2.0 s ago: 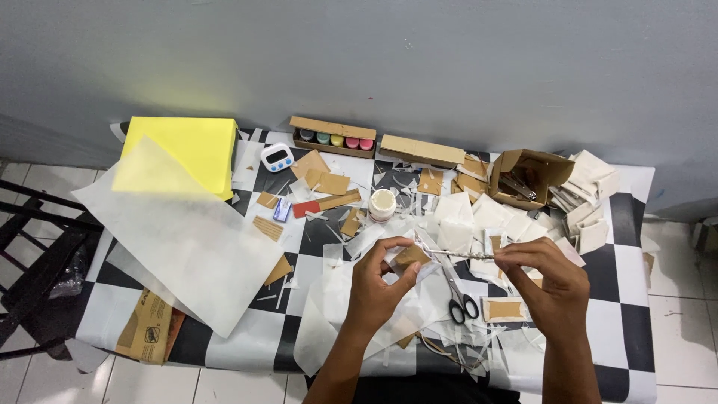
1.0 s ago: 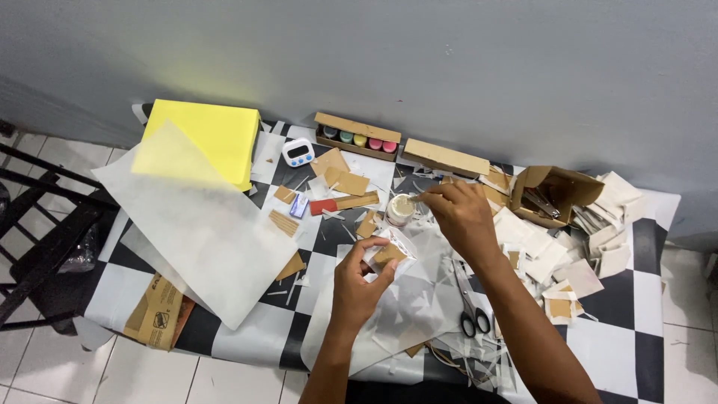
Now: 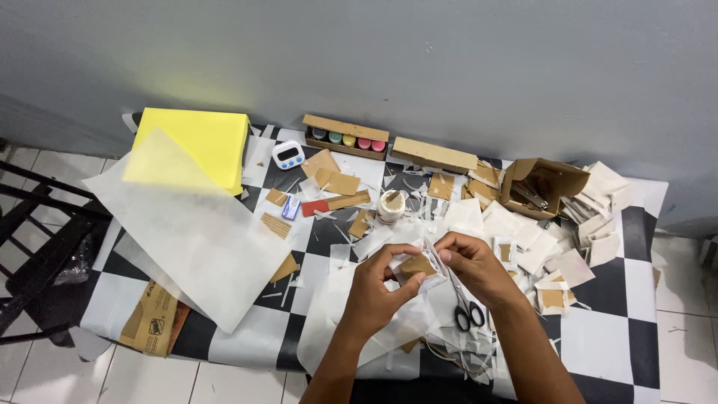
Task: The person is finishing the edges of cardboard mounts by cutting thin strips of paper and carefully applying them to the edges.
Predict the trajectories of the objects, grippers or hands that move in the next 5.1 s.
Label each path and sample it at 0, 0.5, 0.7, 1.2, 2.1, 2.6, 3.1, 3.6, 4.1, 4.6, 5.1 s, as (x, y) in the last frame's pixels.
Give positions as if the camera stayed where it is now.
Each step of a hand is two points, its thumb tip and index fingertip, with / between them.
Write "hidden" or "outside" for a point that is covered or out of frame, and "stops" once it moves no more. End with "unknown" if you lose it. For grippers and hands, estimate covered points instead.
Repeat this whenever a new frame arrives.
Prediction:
left hand: (422, 277)/(418, 254) (428, 280)/(428, 257) (429, 281)/(429, 260) (431, 283)/(432, 259) (428, 282)/(439, 257) (427, 278)/(438, 255) (430, 282)/(433, 246) stops
right hand: (441, 254)/(435, 257) (439, 263)/(445, 256) (439, 269)/(437, 263) (442, 273)/(434, 260) (440, 279)/(438, 266) (447, 277)/(444, 264) (444, 287)/(435, 263) (449, 299)/(435, 265) (443, 309)/(433, 273) (436, 304)/(435, 257) (434, 303)/(435, 260)

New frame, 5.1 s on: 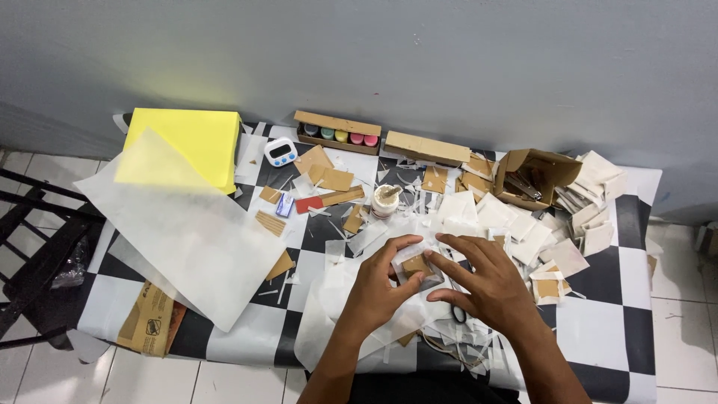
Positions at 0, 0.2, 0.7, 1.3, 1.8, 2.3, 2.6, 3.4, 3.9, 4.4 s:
left hand: (422, 276)/(421, 238) (423, 275)/(420, 238) (419, 271)/(414, 235) (418, 271)/(421, 238) (422, 267)/(429, 250) (415, 250)/(415, 228) (421, 260)/(414, 222) (417, 265)/(421, 249) (428, 262)/(428, 255) (432, 268)/(429, 258)
right hand: (428, 297)/(428, 254) (431, 302)/(427, 260) (438, 308)/(431, 263) (445, 275)/(445, 256) (442, 277)/(442, 265) (439, 279)/(440, 269) (440, 275)/(443, 263) (441, 271)/(444, 259) (438, 276)/(441, 267) (437, 277)/(434, 264)

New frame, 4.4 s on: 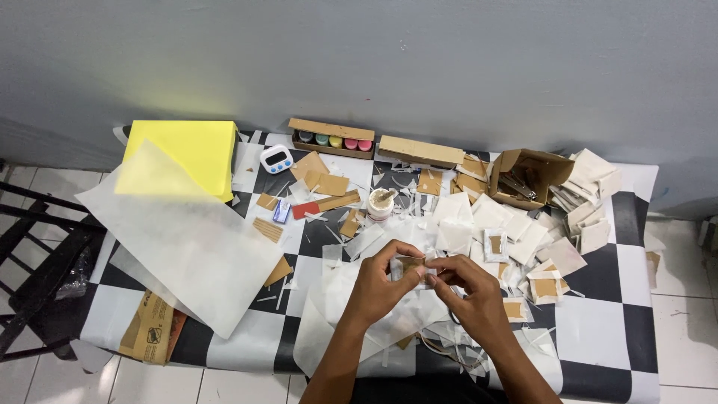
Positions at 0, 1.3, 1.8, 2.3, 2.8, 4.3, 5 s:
black-handled scissors: (454, 313) (454, 313) (454, 313) (454, 313) (453, 290) (482, 271) (482, 267)
left hand: (423, 270)/(421, 261) (424, 275)/(418, 264) (422, 285)/(418, 270) (421, 282)/(417, 268) (415, 269)/(409, 261) (428, 287)/(424, 276) (430, 286)/(423, 273)
right hand: (429, 279)/(425, 266) (433, 276)/(430, 252) (431, 269)/(427, 266) (447, 267)/(434, 257) (458, 312)/(468, 298) (515, 286)/(498, 261) (519, 278)/(497, 256)

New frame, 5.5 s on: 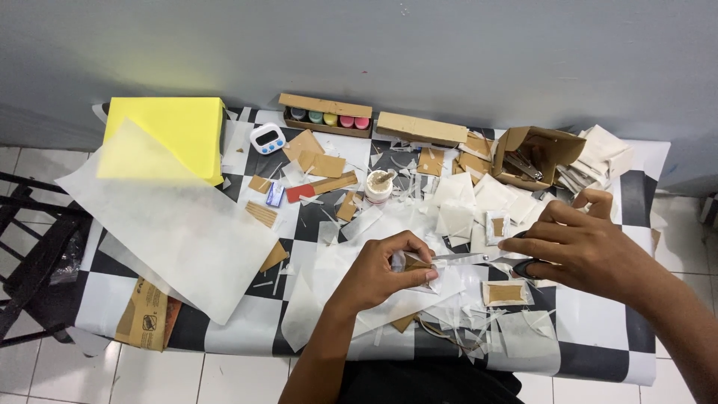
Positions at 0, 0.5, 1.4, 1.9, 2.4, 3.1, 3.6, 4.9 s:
black-handled scissors: (494, 256) (491, 254) (489, 255) (487, 258) (488, 258) (487, 259) (488, 261) (482, 264)

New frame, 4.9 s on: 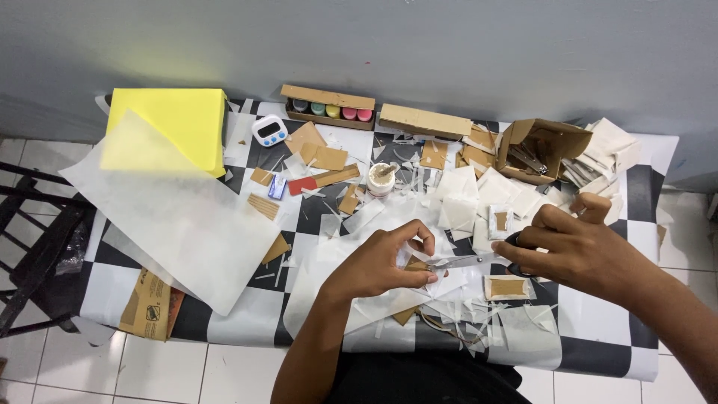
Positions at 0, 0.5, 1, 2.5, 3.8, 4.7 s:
paper-edged cardboard mount: (417, 266) (418, 264) (404, 253) (416, 262) (417, 252) (433, 226)
black-handled scissors: (485, 258) (487, 257) (465, 266) (450, 300) stops
left hand: (436, 279)/(427, 258) (435, 275)/(425, 253) (420, 261)/(409, 240) (434, 274)/(429, 239) (422, 259)/(421, 232) (422, 248)/(409, 218)
right hand: (528, 252)/(498, 242) (514, 268)/(495, 246) (474, 285)/(472, 263) (467, 259)/(461, 247) (433, 253)/(437, 231) (449, 240)/(464, 217)

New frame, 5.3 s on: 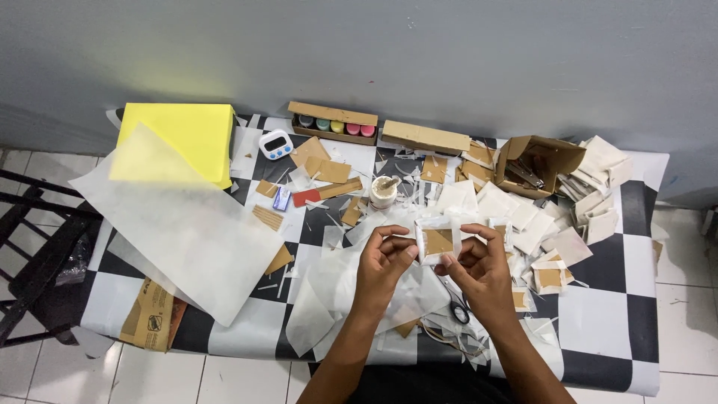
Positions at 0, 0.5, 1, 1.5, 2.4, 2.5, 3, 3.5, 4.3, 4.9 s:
paper-edged cardboard mount: (438, 240) (432, 244) (424, 245) (422, 246) (424, 258) (426, 260) (423, 263) (420, 272) stops
left hand: (414, 249)/(404, 232) (412, 254)/(401, 232) (403, 250)/(390, 232) (402, 249)/(393, 232) (415, 250)/(406, 245) (417, 255)/(408, 244) (418, 253)/(415, 243) (419, 261)/(418, 249) (431, 276)/(426, 255) (430, 284)/(429, 261)
right hand: (446, 260)/(464, 228) (436, 267)/(455, 231) (428, 270)/(447, 232) (431, 268)/(443, 235) (436, 265)/(447, 239) (440, 261)/(446, 239) (436, 265)/(435, 253) (439, 265)/(433, 261) (446, 268)/(441, 258) (438, 269)/(437, 263)

